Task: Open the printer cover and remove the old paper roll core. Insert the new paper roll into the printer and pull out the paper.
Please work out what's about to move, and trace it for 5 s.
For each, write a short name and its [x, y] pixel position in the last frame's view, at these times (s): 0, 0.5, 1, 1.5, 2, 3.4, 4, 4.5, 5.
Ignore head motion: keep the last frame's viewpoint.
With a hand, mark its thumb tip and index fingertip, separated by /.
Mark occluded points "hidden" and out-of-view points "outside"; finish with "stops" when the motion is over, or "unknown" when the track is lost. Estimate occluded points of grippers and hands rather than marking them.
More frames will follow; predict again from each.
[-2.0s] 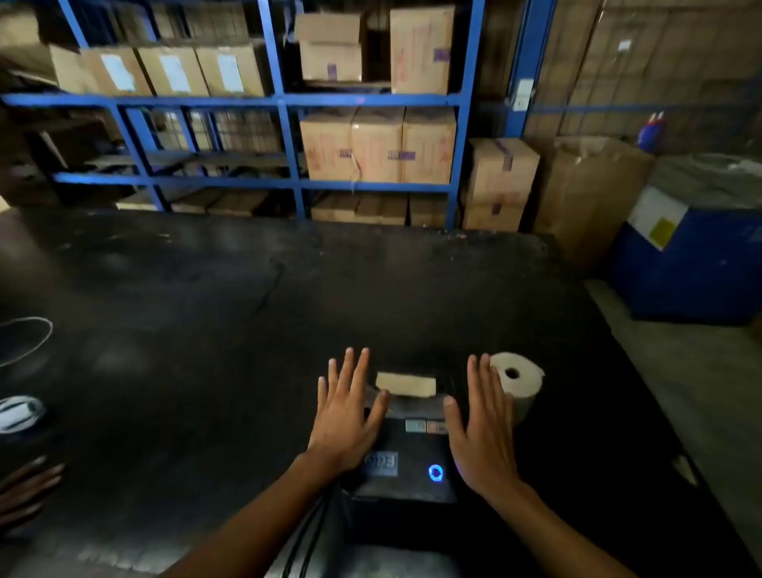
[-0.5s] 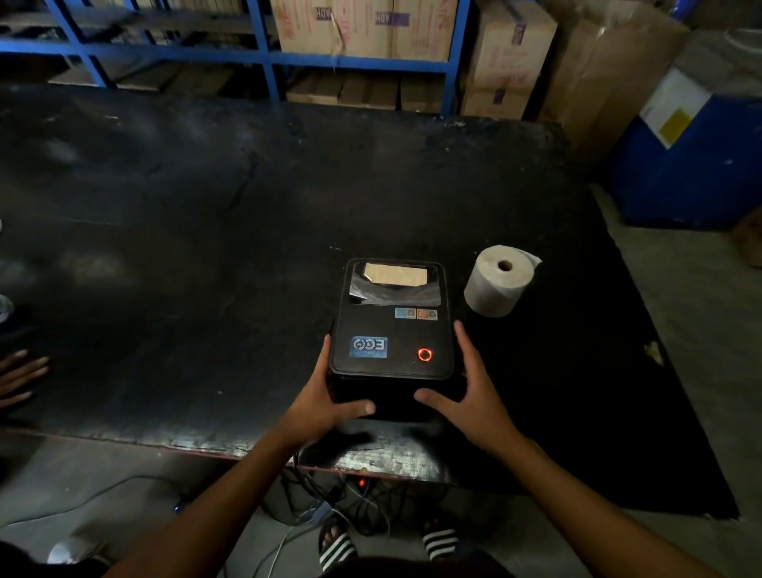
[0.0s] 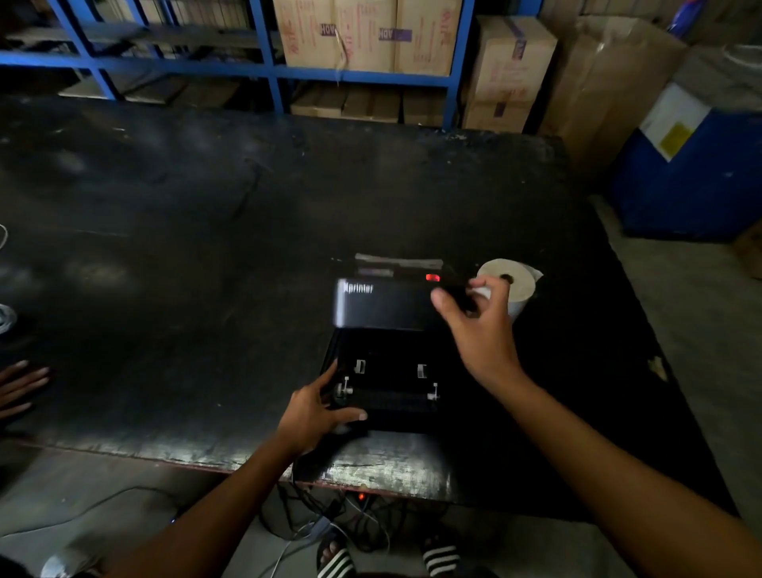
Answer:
black label printer with hinged cover: [391, 328] [395, 299] stops
brown cardboard roll core: hidden [394, 319] [394, 319] [396, 316] [444, 295] [532, 348] [513, 392] [517, 398] [521, 403]
black plastic roll spindle: hidden hidden hidden hidden [451, 290] [592, 364] [591, 364] [590, 362] [583, 328]
flat black roll guide plate: hidden hidden [361, 317] [363, 313] [406, 294] hidden hidden hidden hidden
flat black roll guide plate: hidden hidden [427, 319] [429, 316] [480, 294] [577, 368] [606, 380] [605, 377] [605, 360]
left hand: [364, 421]/[337, 364] [363, 418]/[334, 361] [348, 322]/[351, 298] [356, 317]/[358, 302] [405, 299]/[409, 283] [526, 348]/[526, 348] [525, 373]/[509, 381] [557, 367]/[531, 358] [538, 322]/[544, 323]
right hand: [435, 298]/[464, 285] [465, 221]/[461, 213] [431, 329]/[431, 313] [432, 321]/[430, 313] [483, 292]/[479, 288] [573, 367]/[569, 363] [600, 381]/[600, 379] [601, 379]/[593, 375] [605, 349]/[598, 348]

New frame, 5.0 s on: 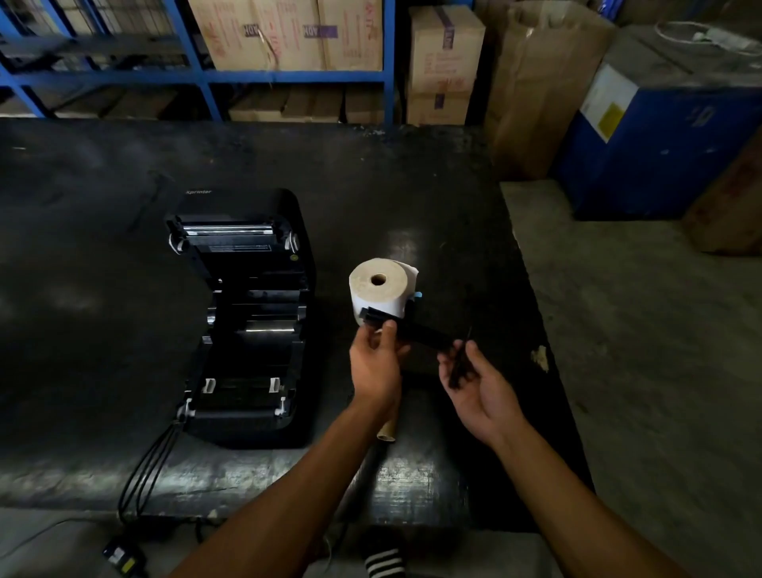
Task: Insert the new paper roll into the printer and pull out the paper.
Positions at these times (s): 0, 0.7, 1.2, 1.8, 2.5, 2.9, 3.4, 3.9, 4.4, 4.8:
white paper roll: [379, 291] [379, 291] [379, 291] [383, 298] [384, 299] [368, 306] [328, 334] [313, 376] [326, 398] [329, 391]
black plastic roll spindle: [411, 330] [440, 430] [433, 409] [433, 409] [433, 409] [433, 409] [433, 409] [433, 409] hidden hidden
flat black roll guide plate: [461, 358] [482, 408] [483, 394] hidden hidden hidden hidden hidden hidden hidden
small blue tape strip: [418, 294] [418, 294] [418, 294] [418, 294] [413, 297] [401, 306] [395, 468] [393, 484] stops
left hand: [391, 324]/[396, 325] [442, 396]/[433, 383] [429, 337]/[414, 304] [410, 300]/[387, 263] [393, 303]/[387, 271] [364, 295]/[351, 275] [301, 322]/[308, 299] [277, 374]/[295, 332] [303, 401]/[310, 343] [306, 384]/[309, 326]
right hand: [461, 347]/[454, 346] [467, 406]/[476, 396] [470, 387]/[481, 378] [417, 309]/[423, 288] [415, 302]/[409, 297] [413, 302]/[407, 302] [397, 460]/[397, 458] [397, 472]/[395, 453] [385, 342]/[355, 367] [361, 369]/[360, 369]

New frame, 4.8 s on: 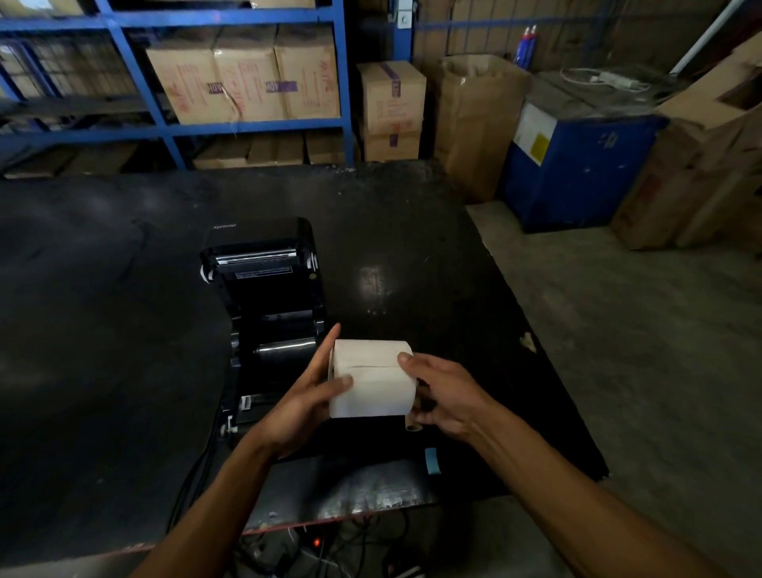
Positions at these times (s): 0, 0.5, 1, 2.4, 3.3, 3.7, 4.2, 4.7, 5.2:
white paper roll: [373, 378] [372, 381] [348, 365] [345, 350] [342, 352] [338, 353] [342, 361] [361, 360] [430, 327]
black plastic roll spindle: hidden hidden [451, 394] [383, 332] [382, 333] [377, 332] [379, 338] [388, 330] [398, 321]
flat black roll guide plate: hidden hidden hidden hidden [465, 387] [416, 329] [382, 339] hidden hidden
left hand: [355, 373]/[345, 327] [361, 366]/[358, 350] [326, 356]/[336, 357] [314, 342]/[331, 341] [313, 345]/[328, 342] [310, 347]/[327, 344] [312, 351]/[336, 353] [341, 348]/[348, 346] [389, 284]/[414, 307]
right hand: [397, 356]/[393, 359] [397, 365]/[390, 358] [448, 395]/[459, 378] [388, 332]/[386, 322] [459, 395]/[464, 378] [426, 326]/[411, 318] [390, 341]/[385, 322] [410, 334]/[392, 341] [462, 319]/[447, 317]

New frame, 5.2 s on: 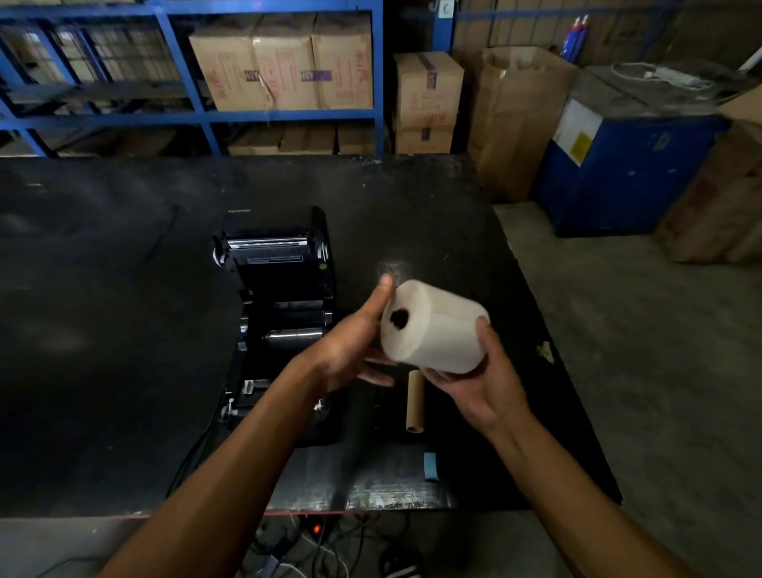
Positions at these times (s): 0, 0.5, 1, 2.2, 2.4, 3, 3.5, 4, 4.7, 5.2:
white paper roll: [435, 328] [480, 316] [462, 335] [429, 322] [389, 312] [277, 314] [274, 317] [277, 327] stops
black plastic roll spindle: [400, 318] [449, 301] [432, 323] hidden hidden hidden hidden hidden hidden hidden
flat black roll guide plate: hidden hidden [390, 332] [392, 301] [349, 299] [238, 312] [244, 312] [246, 324] hidden hidden
left hand: [393, 279]/[419, 305] [398, 413]/[367, 379] [399, 349]/[381, 332] [405, 296]/[396, 297] [364, 292]/[361, 296] [249, 303]/[264, 306] [254, 326]/[245, 304] [252, 337]/[245, 312] [255, 341]/[250, 326] [244, 331]/[234, 352]
right hand: [470, 322]/[456, 318] [516, 312]/[502, 310] [498, 328]/[483, 327] [452, 311]/[448, 312] [408, 300]/[413, 303] [294, 305]/[308, 302] [289, 316]/[306, 318] [290, 337]/[308, 333] [293, 337]/[303, 336] [295, 337]/[306, 327]

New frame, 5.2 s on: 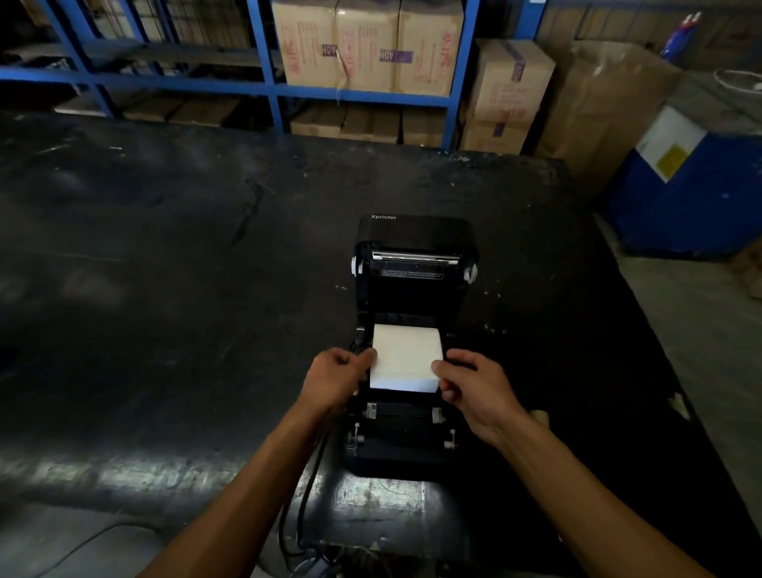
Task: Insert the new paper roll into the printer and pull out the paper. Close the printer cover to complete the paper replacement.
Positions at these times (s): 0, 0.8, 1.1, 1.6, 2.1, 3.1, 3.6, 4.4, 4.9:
white paper roll: [406, 356] [406, 365] [408, 367] [407, 371] [407, 374] [407, 381] [406, 394] [397, 405] [400, 509]
left hand: [374, 351]/[362, 373] [381, 391]/[371, 404] [382, 390]/[373, 397] [379, 395]/[369, 400] [385, 423]/[389, 408] [388, 436]/[387, 434] [387, 462]/[388, 455] [380, 515]/[390, 512] [350, 425]/[341, 403]
right hand: [432, 365]/[440, 355] [431, 397]/[434, 393] [434, 401]/[431, 408] [427, 420]/[431, 416] [425, 418]/[430, 421] [420, 442]/[427, 433] [425, 460]/[425, 455] [420, 529]/[411, 514] [413, 509]/[438, 512]

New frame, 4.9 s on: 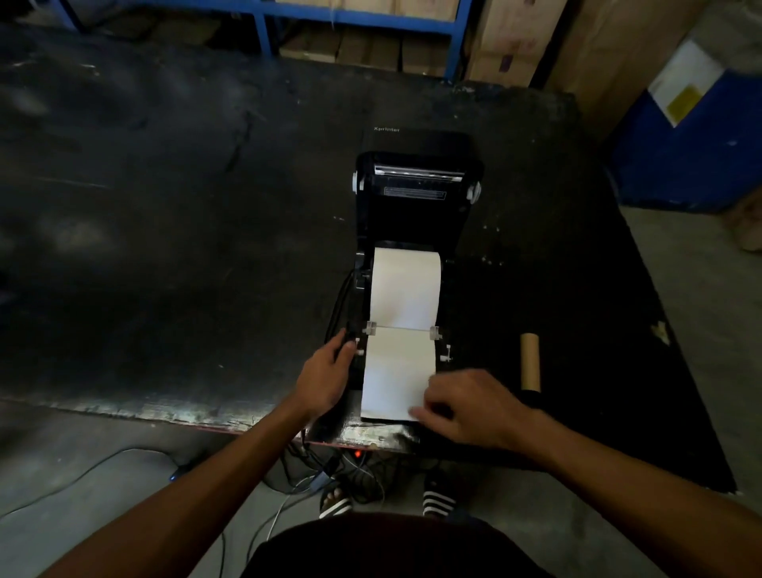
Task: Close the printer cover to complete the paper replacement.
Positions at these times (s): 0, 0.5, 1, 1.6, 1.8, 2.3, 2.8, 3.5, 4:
black label printer with hinged cover: [408, 260] [406, 261] [406, 285] [406, 296] stops
left hand: [351, 342]/[341, 324] [350, 343]/[346, 327] [339, 327]/[365, 339] [331, 323]/[359, 332] [352, 333]/[371, 339] [348, 343]/[361, 345] [355, 340]/[372, 339] [349, 336]/[366, 339] [349, 335]/[365, 336]
right hand: [411, 408]/[433, 412] [473, 139]/[471, 172] [476, 225]/[471, 221] [464, 337]/[463, 313] [456, 339]/[460, 313] [454, 343]/[457, 319] [454, 345]/[451, 326] [452, 343]/[451, 328] [455, 349]/[452, 327]

